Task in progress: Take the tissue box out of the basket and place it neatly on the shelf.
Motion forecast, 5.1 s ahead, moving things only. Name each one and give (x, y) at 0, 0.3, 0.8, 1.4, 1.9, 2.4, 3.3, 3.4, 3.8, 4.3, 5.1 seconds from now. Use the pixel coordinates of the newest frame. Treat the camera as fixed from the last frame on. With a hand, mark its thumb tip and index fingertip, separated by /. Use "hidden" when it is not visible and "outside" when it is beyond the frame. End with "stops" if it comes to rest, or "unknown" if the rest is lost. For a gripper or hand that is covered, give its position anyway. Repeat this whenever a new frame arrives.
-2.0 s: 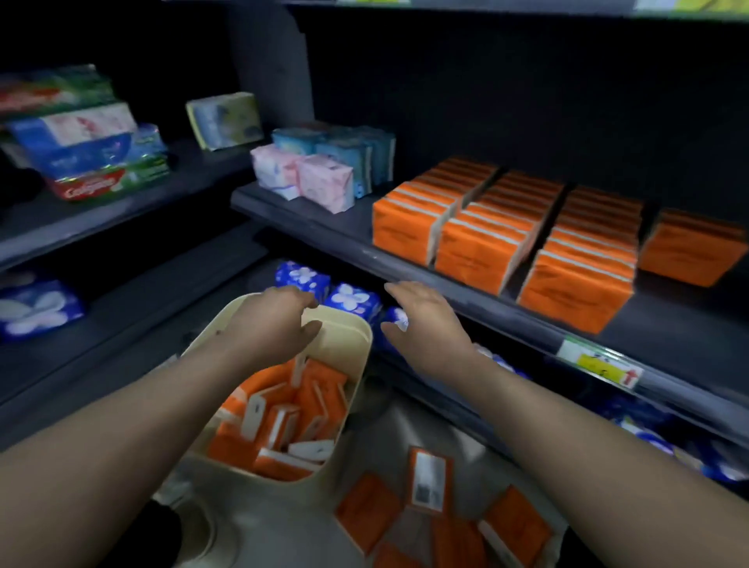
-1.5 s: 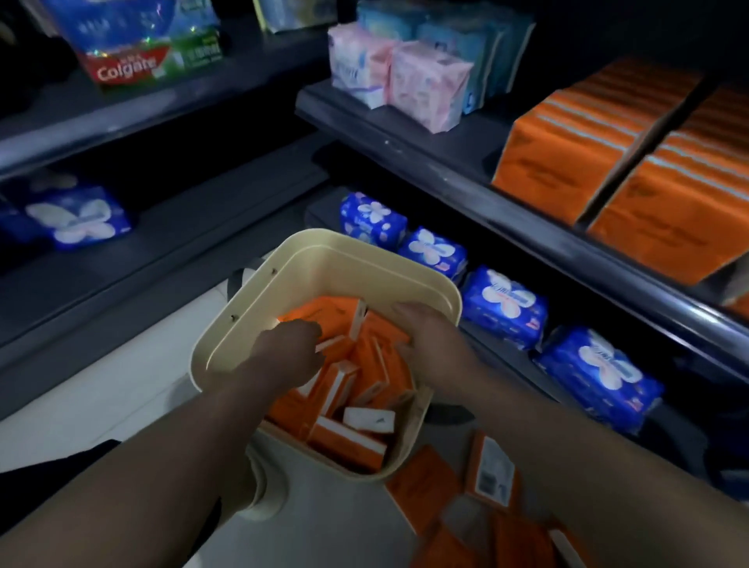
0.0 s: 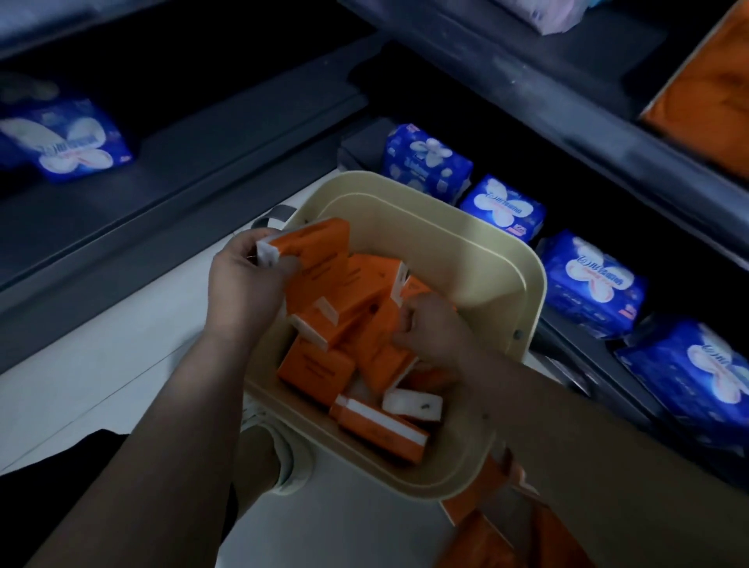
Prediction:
orange tissue pack: (310, 260) (344, 222) (692, 137) hidden outside outside outside outside hidden hidden hidden
orange tissue pack: (384, 345) (457, 296) hidden hidden hidden outside outside outside outside stops
left hand: (295, 253)/(286, 229) (325, 209)/(320, 182) outside unknown
right hand: (392, 339)/(402, 332) (466, 284)/(485, 240) outside unknown

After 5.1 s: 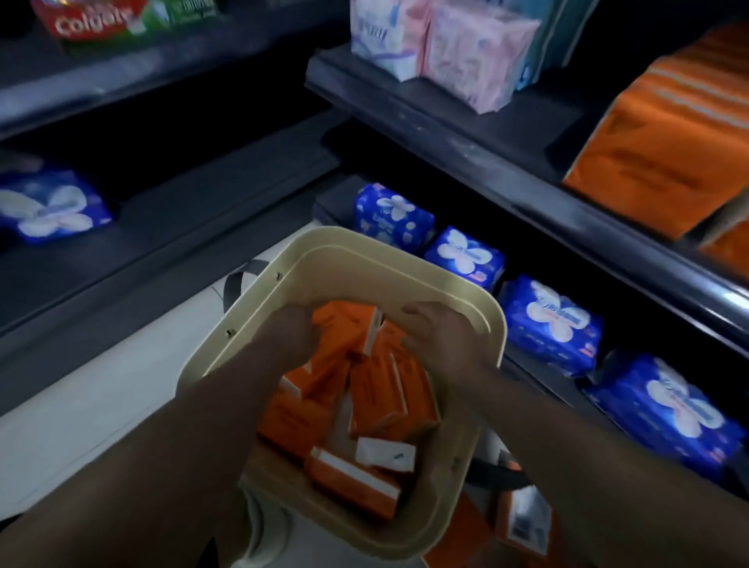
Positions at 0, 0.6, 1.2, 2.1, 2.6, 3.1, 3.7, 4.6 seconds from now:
orange tissue pack: (331, 340) (336, 343) (321, 300) (455, 205) outside outside outside outside
orange tissue pack: (377, 392) (377, 392) (367, 391) (626, 268) hidden hidden hidden hidden
left hand: (329, 314)/(323, 306) (346, 351)/(323, 313) (320, 320)/(296, 285) (476, 217)/(434, 176) outside unknown
right hand: (404, 339)/(402, 308) (386, 351)/(389, 325) (371, 386)/(384, 361) (647, 234)/(658, 171) unknown

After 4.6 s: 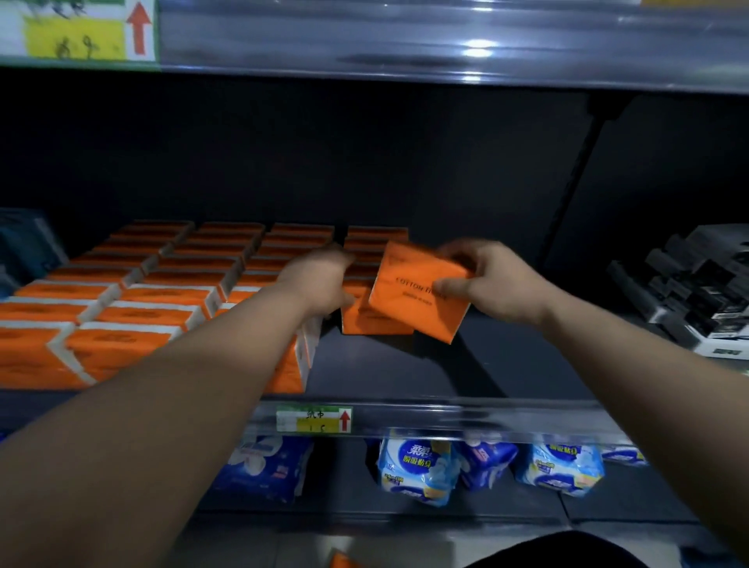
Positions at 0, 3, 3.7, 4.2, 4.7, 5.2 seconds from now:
orange tissue pack: (421, 290) hidden hidden hidden (376, 333) (376, 333)
orange tissue pack: hidden outside outside outside outside (326, 312)
orange tissue pack: outside outside outside outside (37, 335) (444, 230)
left hand: (356, 296)/(356, 255) outside outside outside outside (324, 306)/(308, 259)
right hand: (433, 284)/(432, 255) outside outside outside (131, 338)/(150, 312) (470, 244)/(497, 229)

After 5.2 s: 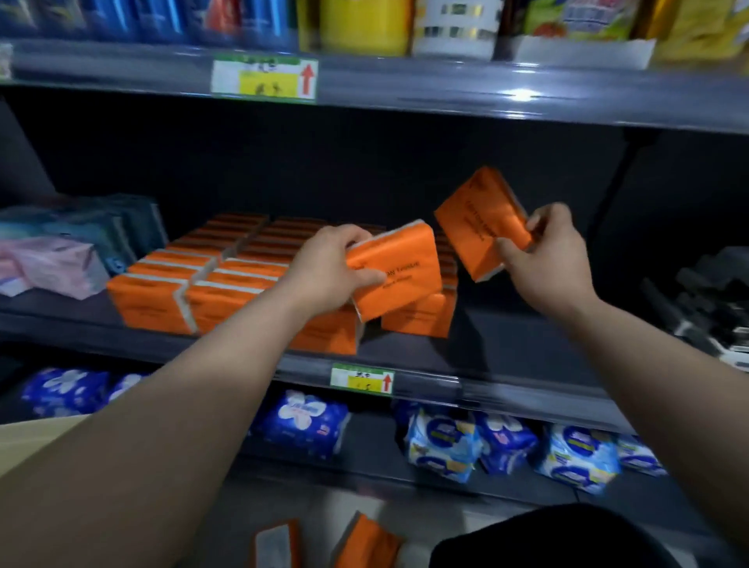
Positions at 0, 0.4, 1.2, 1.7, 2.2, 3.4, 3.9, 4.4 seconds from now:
orange tissue pack: (396, 271) (428, 314) (415, 294) (415, 294) (415, 294) hidden hidden hidden
orange tissue pack: (485, 223) (508, 246) (457, 310) (412, 327) (410, 334) hidden hidden hidden
left hand: (385, 277)/(374, 242) (414, 312)/(415, 279) (399, 315)/(397, 278) (359, 298)/(352, 293) (360, 298)/(356, 287) outside unknown
right hand: (504, 237)/(527, 226) (528, 260)/(550, 250) (478, 322)/(483, 293) (432, 329)/(431, 297) (441, 336)/(435, 305) (21, 486)/(30, 443) (43, 535)/(49, 505) outside/(47, 544)

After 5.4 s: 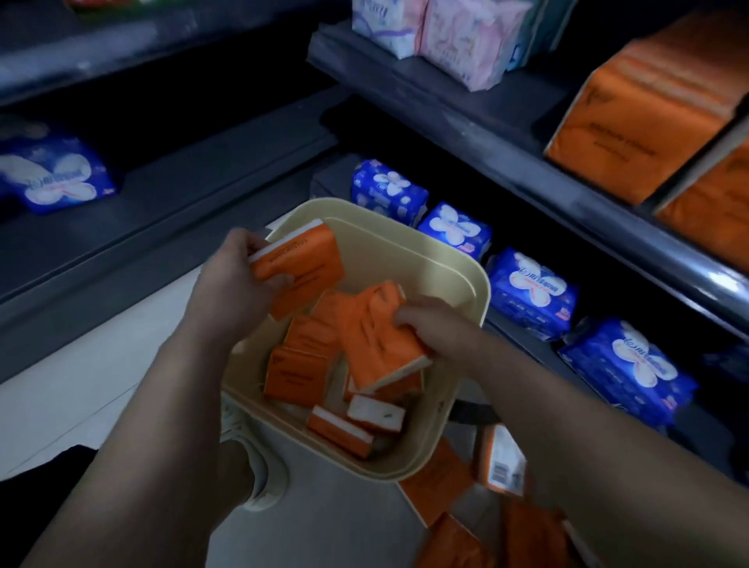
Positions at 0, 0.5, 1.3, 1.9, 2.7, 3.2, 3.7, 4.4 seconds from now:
orange tissue pack: (300, 267) (478, 201) outside outside outside outside outside hidden
orange tissue pack: (380, 334) (590, 282) hidden outside outside outside outside outside
left hand: (291, 272)/(270, 246) (447, 198)/(419, 159) outside outside outside outside outside outside
right hand: (389, 318)/(384, 319) (584, 285)/(566, 266) unknown

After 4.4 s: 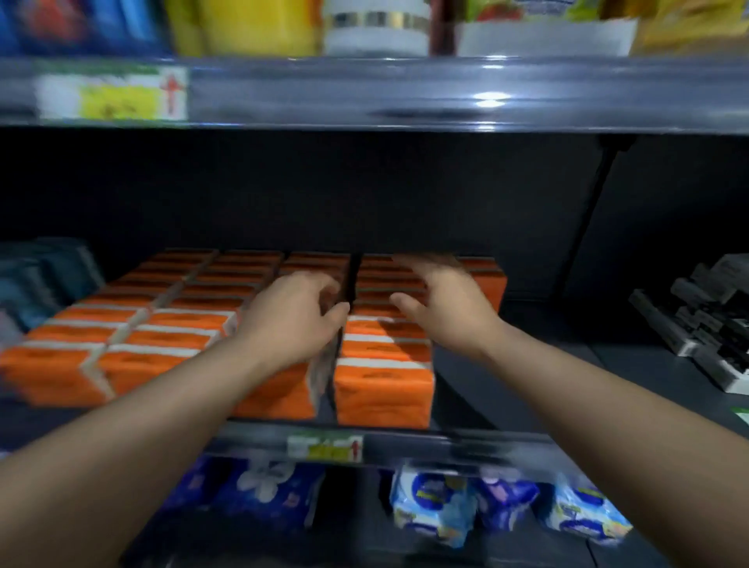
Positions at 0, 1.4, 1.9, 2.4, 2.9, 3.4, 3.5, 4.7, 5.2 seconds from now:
orange tissue pack: outside outside outside outside outside outside outside (451, 263) (486, 296)
orange tissue pack: outside outside outside outside outside outside outside (551, 294) (576, 299)
right hand: (392, 294)/(393, 254) outside outside outside outside outside outside (546, 281)/(564, 289) (574, 291)/(600, 288)

